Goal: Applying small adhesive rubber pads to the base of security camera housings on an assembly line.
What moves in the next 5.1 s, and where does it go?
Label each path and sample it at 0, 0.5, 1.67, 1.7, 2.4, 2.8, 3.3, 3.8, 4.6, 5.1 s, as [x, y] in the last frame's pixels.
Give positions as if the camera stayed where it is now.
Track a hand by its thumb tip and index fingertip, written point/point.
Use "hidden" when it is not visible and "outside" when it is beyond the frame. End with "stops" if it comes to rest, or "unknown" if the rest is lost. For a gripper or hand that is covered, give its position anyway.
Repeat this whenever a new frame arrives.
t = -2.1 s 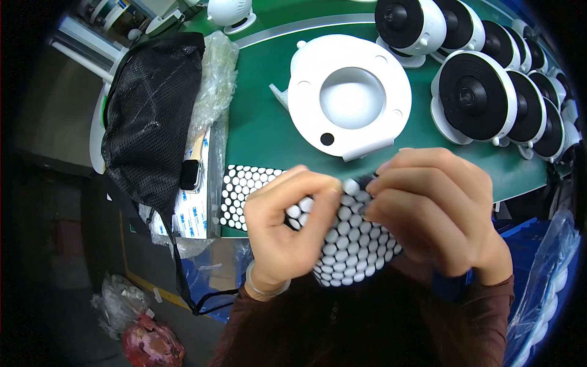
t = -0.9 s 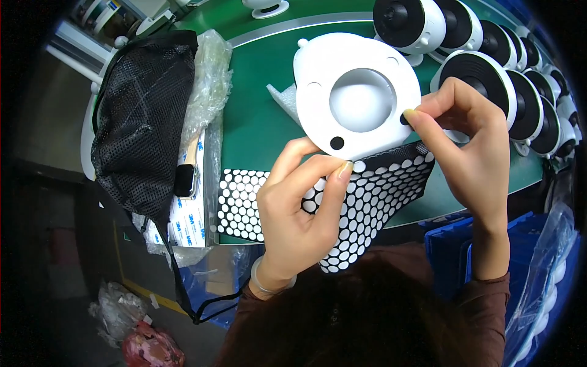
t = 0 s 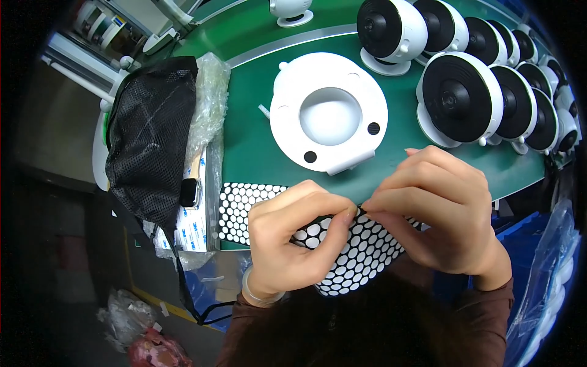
black sheet of white-dotted adhesive pads: [356, 252] [362, 253] [347, 245] [346, 244] [349, 212] [338, 219] [335, 244] [345, 244] [339, 245] [335, 245]
left hand: [338, 214]/[345, 207] [344, 209]/[346, 206] [329, 203]/[333, 199] [326, 203]/[330, 199] [326, 185]/[324, 176] [305, 196]/[303, 189] [320, 206]/[323, 197] [327, 202]/[331, 195] [323, 202]/[324, 196] [323, 198]/[325, 194]
right hand: [382, 215]/[379, 204] [385, 210]/[384, 201] [379, 199]/[373, 194] [378, 198]/[372, 194] [365, 72]/[373, 73] [387, 41]/[386, 22] [372, 202]/[361, 194] [376, 200]/[372, 190] [371, 200]/[360, 190] [371, 212]/[359, 198]

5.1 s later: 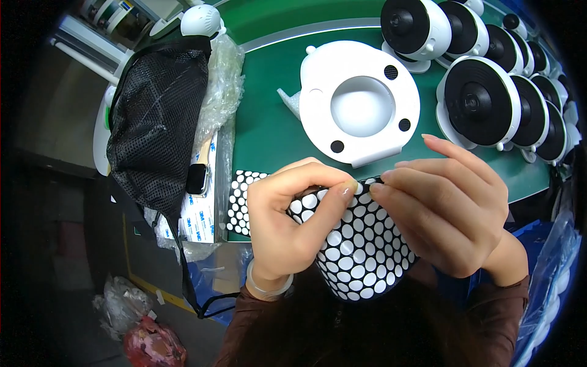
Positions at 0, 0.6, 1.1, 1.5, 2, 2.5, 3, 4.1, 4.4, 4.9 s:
white round camera housing with black face: [360, 102] [360, 102] [348, 92] [354, 95] [358, 90] [240, 1] [253, 15] outside stops
white round camera housing with black face: [201, 23] [201, 23] [201, 23] [201, 23] [201, 23] [201, 23] [201, 23] outside [368, 108] [353, 105]
black sheet of white-dotted adhesive pads: [360, 240] [365, 243] [358, 199] [354, 206] [354, 200] [352, 228] [352, 210] [341, 213] [367, 222] [353, 241]
small round black rubber pad: hidden [366, 187] [325, 91] [328, 100] hidden hidden hidden hidden hidden hidden
left hand: [348, 191]/[350, 187] [344, 194]/[346, 188] [329, 161]/[326, 155] [333, 162]/[329, 154] [321, 161]/[321, 158] [325, 203]/[329, 198] [327, 213]/[328, 209] [310, 191]/[312, 185] [339, 191]/[339, 186] [319, 208]/[322, 195]
right hand: [397, 208]/[388, 192] [389, 184]/[391, 174] [347, 83]/[350, 76] [343, 91]/[349, 85] [316, 73]/[337, 75] [225, 4]/outside [278, 30]/[271, 33] outside [354, 60]/[366, 75] [404, 180]/[385, 157]

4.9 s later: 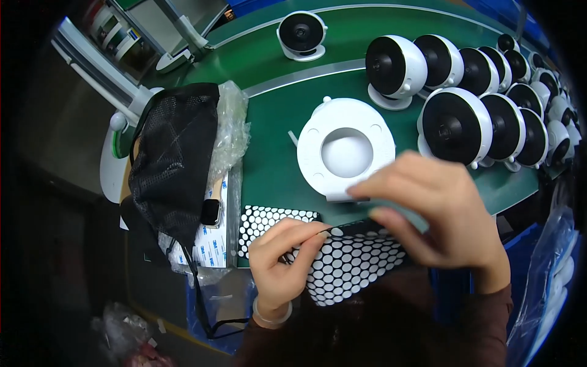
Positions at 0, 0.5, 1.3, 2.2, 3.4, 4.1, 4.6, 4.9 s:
white round camera housing with black face: [345, 148] [345, 148] [345, 148] [368, 147] [365, 155] stops
black sheet of white-dotted adhesive pads: [349, 261] [369, 266] [368, 268] [367, 253] [372, 271] [381, 270] [367, 256] [370, 249]
small round black rubber pad: hidden hidden hidden hidden hidden hidden [407, 202] [402, 176]
left hand: [320, 235]/[322, 224] [360, 234]/[360, 225] [360, 231]/[358, 225] [361, 218]/[363, 208] [356, 237]/[360, 229] [358, 232]/[364, 226] [348, 225]/[351, 217] [356, 219]/[360, 211]
right hand: [386, 207]/[369, 190] [395, 227]/[396, 216] [393, 225]/[395, 219] [371, 181]/[369, 173] [403, 235]/[398, 221] [396, 230]/[396, 221] [419, 198]/[422, 193] [410, 172]/[412, 169]

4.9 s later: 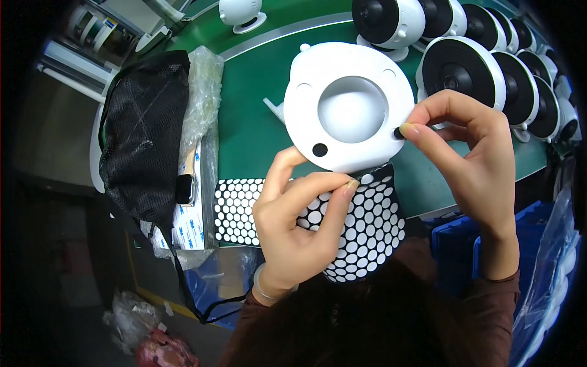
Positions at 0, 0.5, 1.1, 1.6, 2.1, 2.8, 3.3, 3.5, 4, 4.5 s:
black sheet of white-dotted adhesive pads: [361, 226] [364, 226] [341, 242] [365, 266] [371, 259] [362, 252] [352, 229] [353, 228] [349, 229] [411, 229]
left hand: [343, 187]/[347, 178] [344, 186]/[348, 176] [316, 213]/[316, 196] [347, 222]/[355, 210] [356, 213]/[361, 207] [346, 207]/[348, 200] [338, 186]/[338, 174] [337, 184]/[338, 172] [335, 185]/[336, 176] [350, 241]/[333, 197]
right hand: [409, 128]/[411, 125] [408, 130]/[413, 125] [450, 131]/[455, 90] [399, 216]/[395, 202] [401, 205]/[401, 193] [394, 201]/[390, 192] [406, 73]/[407, 71] [404, 70]/[409, 71] [405, 76]/[417, 75] [455, 200]/[455, 179]

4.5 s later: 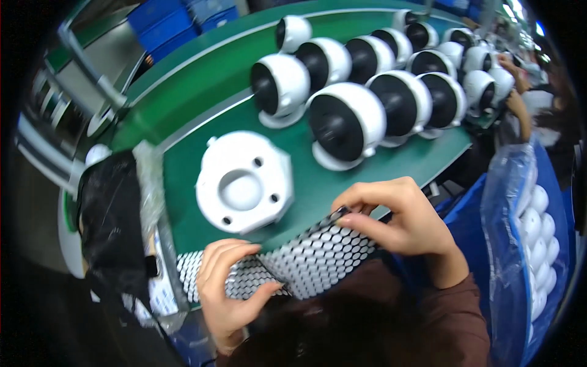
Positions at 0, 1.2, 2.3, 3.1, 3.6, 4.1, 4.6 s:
black sheet of white-dotted adhesive pads: [316, 257] [295, 274] [284, 281] [290, 280] [287, 279] [277, 276] [278, 271]
small round black rubber pad: hidden hidden hidden hidden hidden [261, 244] [230, 191]
left hand: [278, 278]/[254, 249] [276, 299]/[257, 273] [260, 261]/[258, 260] [256, 258]/[254, 260] [256, 256]/[254, 258] [255, 246]/[246, 249] [227, 229]/[223, 226]
right hand: [343, 225]/[338, 210] [331, 270]/[314, 263] [289, 256]/[284, 247] [288, 255]/[286, 244] [285, 251]/[282, 243] [272, 247]/[274, 241] [247, 177]/[246, 170]

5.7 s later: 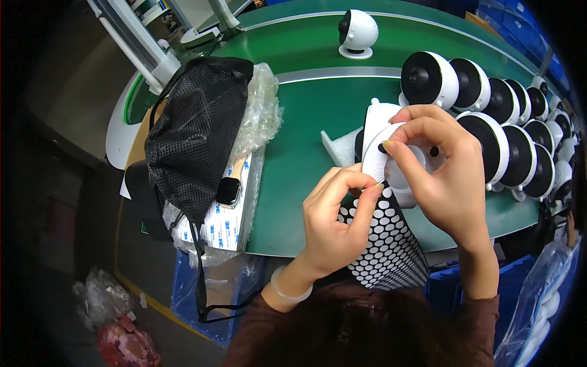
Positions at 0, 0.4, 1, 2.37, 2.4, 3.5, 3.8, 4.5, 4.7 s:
white round camera housing with black face: [399, 152] [398, 152] [385, 97] [347, 36] [344, 35] [380, 26] stops
white round camera housing with black face: [358, 33] [358, 33] [358, 33] [358, 33] [358, 33] outside [391, 119] [386, 151] [398, 151]
black sheet of white-dotted adhesive pads: [385, 246] [383, 243] [371, 260] [340, 254] [341, 253] [375, 241] [394, 262] [392, 280] [388, 272]
left hand: [375, 187]/[370, 184] [376, 186]/[371, 182] [306, 201]/[310, 197] [320, 235]/[320, 230] [322, 235]/[320, 229] [361, 212]/[359, 209] [371, 200]/[365, 199] [365, 223]/[368, 228] [339, 223]/[343, 224]
right hand: [399, 145]/[405, 144] [396, 145]/[401, 144] [366, 30]/[381, 46] [351, 72]/[351, 71] [353, 72]/[352, 70] outside [409, 33]/[403, 91] [398, 136]/[381, 106] [411, 148]/[410, 87]

